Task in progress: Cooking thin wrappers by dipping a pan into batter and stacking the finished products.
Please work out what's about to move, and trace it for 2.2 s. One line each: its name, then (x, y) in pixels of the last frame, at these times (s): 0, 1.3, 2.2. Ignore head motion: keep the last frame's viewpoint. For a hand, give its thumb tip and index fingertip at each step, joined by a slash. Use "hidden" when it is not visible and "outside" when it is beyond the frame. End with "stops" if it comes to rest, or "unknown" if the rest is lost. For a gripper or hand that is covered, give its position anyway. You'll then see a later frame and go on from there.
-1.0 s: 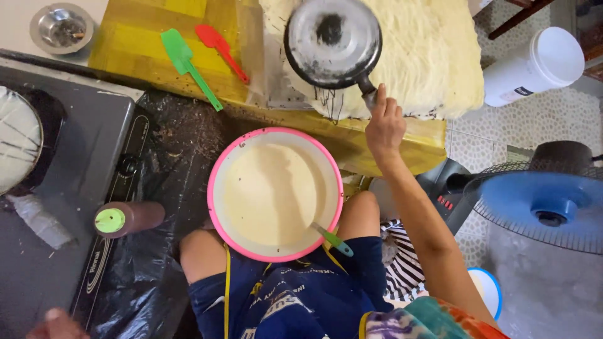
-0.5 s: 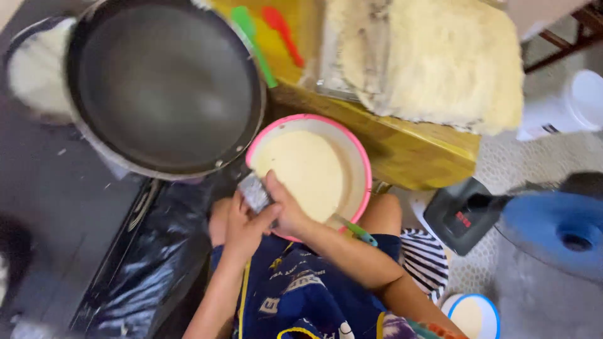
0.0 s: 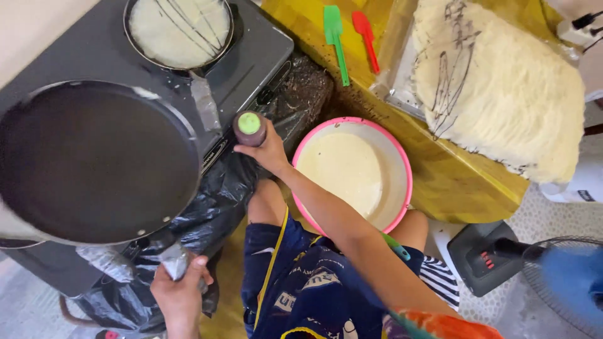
black frying pan with wrapped handle: (97, 162) (319, 139) (340, 147)
chocolate sauce squeeze bottle with green cap: (251, 130) (410, 152) (252, 129)
green-handled ladle: (394, 246) (394, 246) (380, 225)
left hand: (203, 253)/(198, 256) (307, 226)/(292, 234) (305, 211)/(280, 214)
right hand: (239, 147)/(262, 113) (386, 159)/(420, 129) (387, 232)/(389, 231)

